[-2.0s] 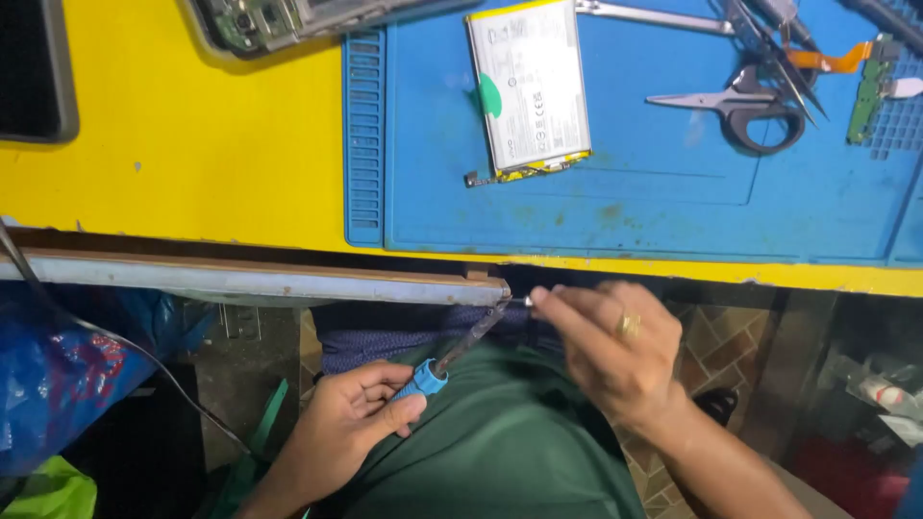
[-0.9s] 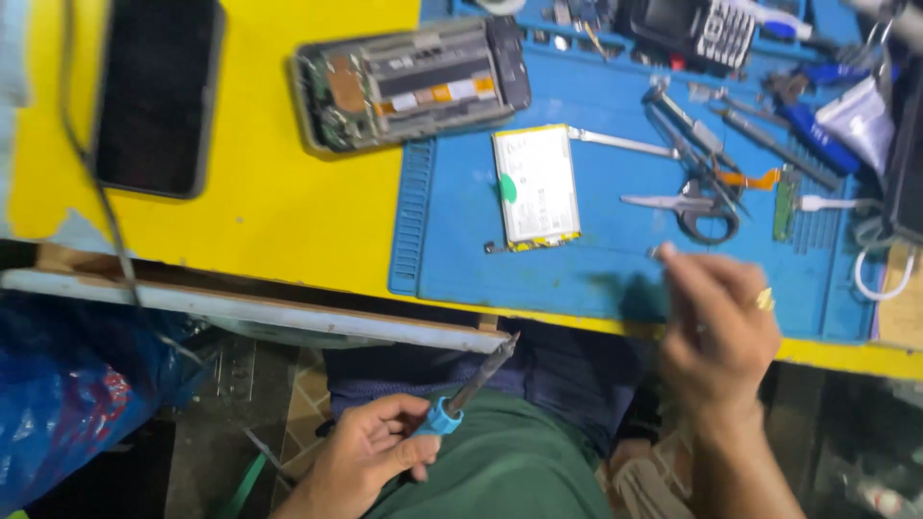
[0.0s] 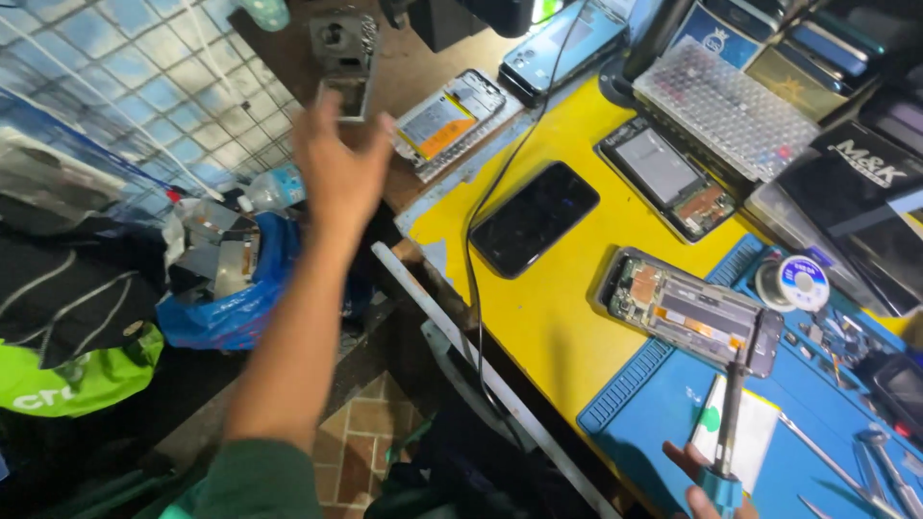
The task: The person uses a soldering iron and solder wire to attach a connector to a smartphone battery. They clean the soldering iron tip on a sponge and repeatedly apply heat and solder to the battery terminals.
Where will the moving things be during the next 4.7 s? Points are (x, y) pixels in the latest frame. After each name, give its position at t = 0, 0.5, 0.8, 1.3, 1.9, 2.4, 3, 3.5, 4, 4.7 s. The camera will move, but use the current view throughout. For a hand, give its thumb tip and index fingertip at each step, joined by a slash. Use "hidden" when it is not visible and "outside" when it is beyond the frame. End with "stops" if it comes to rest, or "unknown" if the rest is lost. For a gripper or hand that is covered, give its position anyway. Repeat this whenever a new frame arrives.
blue-handled soldering iron: (721, 483) (722, 486) (714, 446) (697, 449) (788, 518) (765, 510) outside (780, 513) outside outside
metal soldering iron stand with cleaning tray: (343, 61) (337, 69) (326, 128) (512, 339) (532, 324) (532, 324) (532, 324) (550, 308) (554, 210) (547, 207)
black smartphone: (534, 219) (534, 219) (534, 219) (534, 219) (534, 219) (600, 167) (733, 121) stops
left hand: (386, 119)/(333, 92) (356, 115)/(339, 122) (338, 191)/(315, 187) (489, 404)/(455, 348) (530, 236)/(508, 191) (603, 221)/(597, 150) (737, 236)/(779, 139) (584, 339)/(562, 249) (621, 211)/(601, 96) (828, 286)/(865, 255)
right hand: (687, 484)/(682, 448) (680, 490)/(680, 458) (668, 474)/(652, 466) (599, 460)/(642, 468) outside (688, 510)/(695, 516) outside outside outside outside

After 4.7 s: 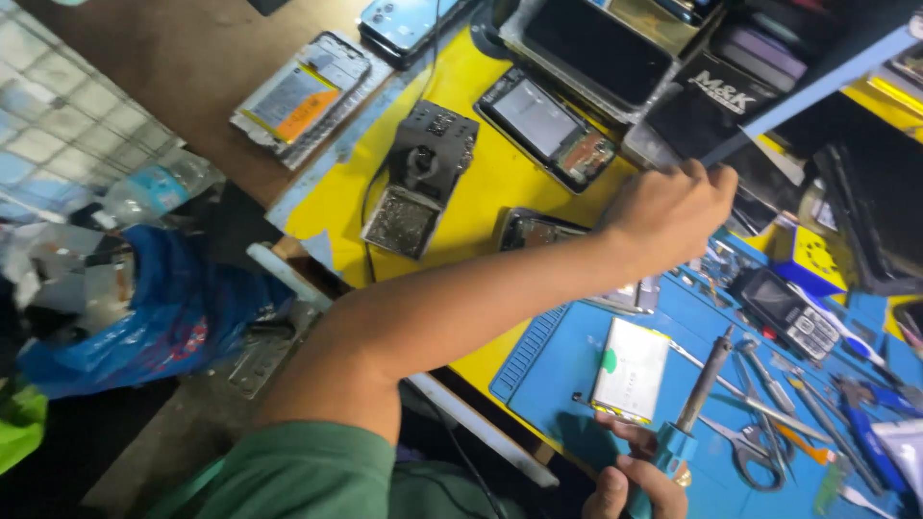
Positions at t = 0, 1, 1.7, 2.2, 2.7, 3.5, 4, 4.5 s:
blue-handled soldering iron: (675, 443) (456, 285) (441, 243) (510, 332) (589, 449) (506, 432) (528, 343) (468, 279)
solder wire spool: hidden (326, 270) (309, 191) stops
left hand: (690, 206)/(716, 171) (331, 294)/(328, 241) (356, 258)/(347, 240) (347, 226)/(325, 228) (353, 222)/(336, 225) (383, 229)/(362, 236) (344, 222)/(338, 210) (338, 225)/(332, 210)
right hand: (620, 467)/(626, 466) (412, 323)/(411, 333) (409, 290)/(399, 277) (542, 356)/(529, 331) (580, 435)/(568, 446) (482, 453)/(496, 417) (571, 367)/(550, 339) (494, 277)/(483, 274)

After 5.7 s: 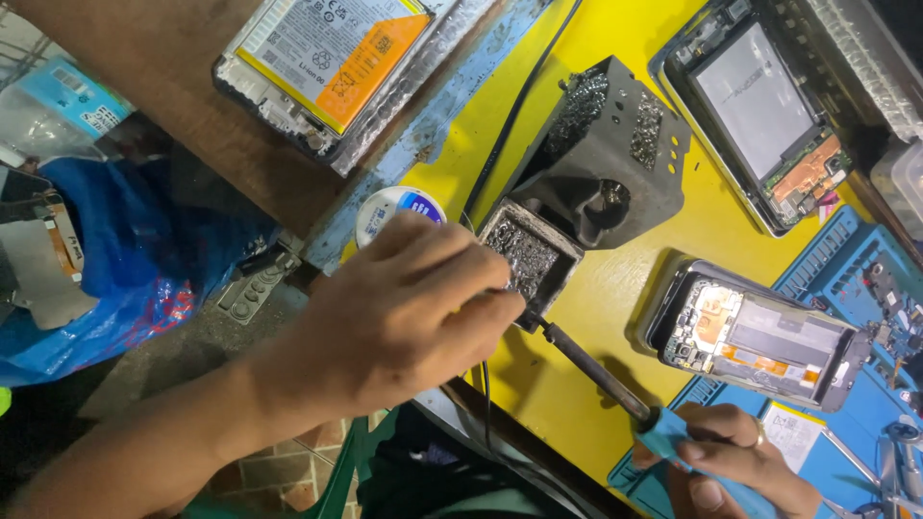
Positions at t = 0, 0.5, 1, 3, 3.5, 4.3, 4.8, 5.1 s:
blue-handled soldering iron: (662, 430) (698, 466) outside outside outside outside outside outside
solder wire spool: (399, 219) (483, 338) (558, 444) (639, 427) stops
left hand: (502, 308)/(494, 301) (452, 241)/(451, 220) (572, 450)/(567, 445) unknown
right hand: (693, 473)/(675, 450) outside/(716, 450) outside outside outside outside outside outside

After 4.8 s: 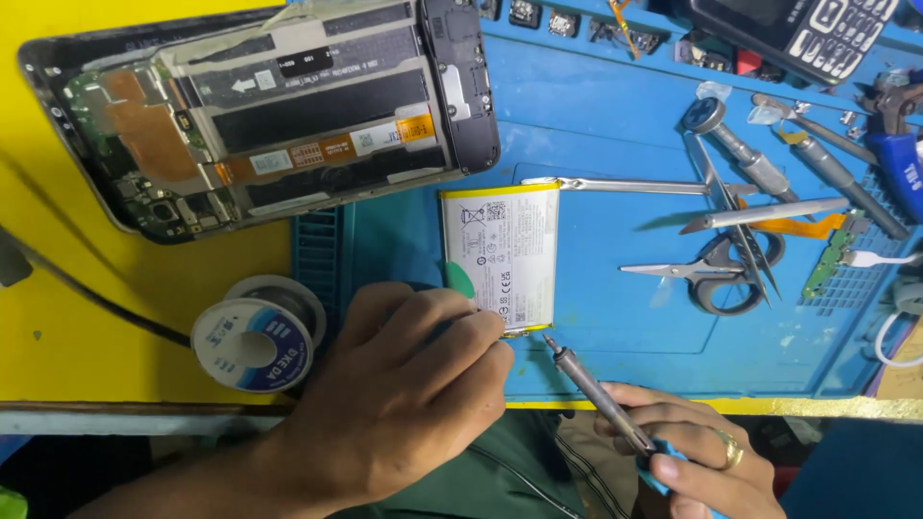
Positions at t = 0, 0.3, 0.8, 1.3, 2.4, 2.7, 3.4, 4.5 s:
blue-handled soldering iron: (659, 461) (648, 461) (640, 453) (638, 452) (639, 451) (634, 451) (638, 445) (649, 452)
left hand: (495, 349)/(490, 367) (497, 341)/(494, 350) (498, 328)/(493, 342) (499, 325)/(491, 339) (503, 326)/(493, 341) (505, 327)/(491, 342) (504, 332)/(491, 346) (499, 348)/(484, 358)
right hand: (676, 493)/(654, 443) (634, 472)/(628, 444) (630, 462)/(623, 442) (628, 460)/(624, 446) (634, 479)/(631, 444) (632, 486)/(627, 446) (647, 484)/(629, 435) (646, 494)/(636, 437)

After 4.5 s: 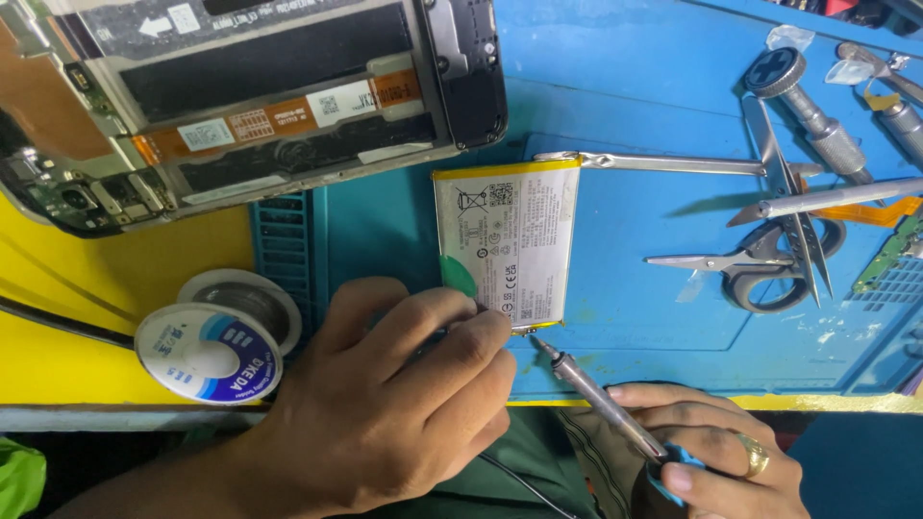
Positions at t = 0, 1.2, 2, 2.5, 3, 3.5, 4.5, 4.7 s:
blue-handled soldering iron: (672, 466) (663, 465) (658, 462) (656, 464) (656, 464) (664, 469) outside outside
left hand: (507, 357)/(488, 368) (510, 330)/(492, 347) (510, 331)/(490, 350) (509, 335)/(490, 343) (508, 340)/(489, 354) (508, 353)/(488, 363) outside outside
right hand: (666, 511)/(659, 450) (645, 481)/(649, 459) (638, 470)/(643, 457) (637, 469)/(638, 457) (640, 474)/(640, 461) (652, 493)/(651, 458) unknown

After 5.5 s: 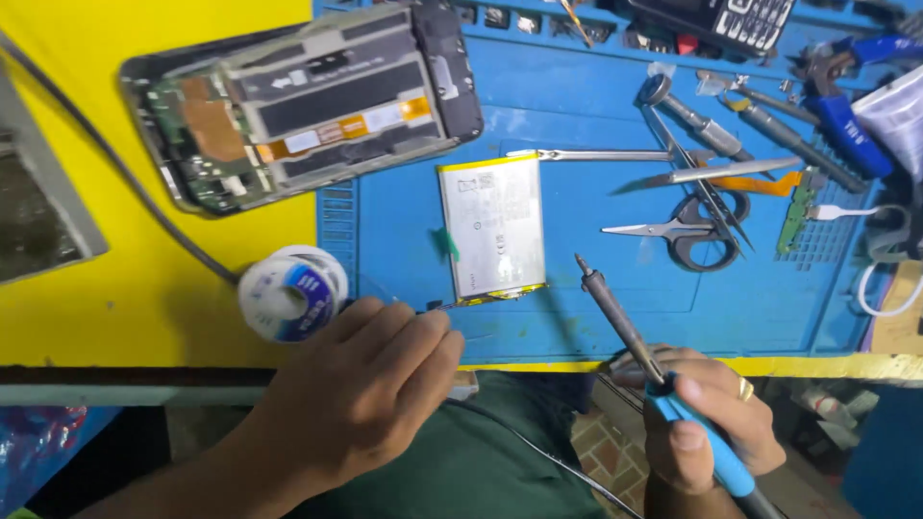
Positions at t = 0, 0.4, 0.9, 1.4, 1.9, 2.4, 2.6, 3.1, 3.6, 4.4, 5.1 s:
blue-handled soldering iron: (671, 399) (646, 403) (628, 402) (624, 399) (624, 397) (625, 398) (623, 403) (618, 398) (635, 401) (628, 401) (618, 394)
left hand: (452, 346)/(448, 343) (490, 307)/(480, 311) (470, 278)/(462, 306) (471, 274)/(458, 303) (470, 275)/(463, 299) (476, 275)/(466, 294) (478, 276)/(469, 293) (478, 278)/(473, 286) (510, 295)/(496, 283) (477, 292)/(477, 293) (482, 277)/(478, 283)
right hand: (687, 423)/(684, 378) (665, 434)/(646, 383) (624, 411)/(622, 394) (618, 397)/(607, 395) (619, 396)/(606, 393) (624, 406)/(611, 389) (615, 407)/(612, 399) (616, 403)/(610, 395) (639, 413)/(626, 396) (622, 401)/(619, 400) (613, 396)/(604, 393)

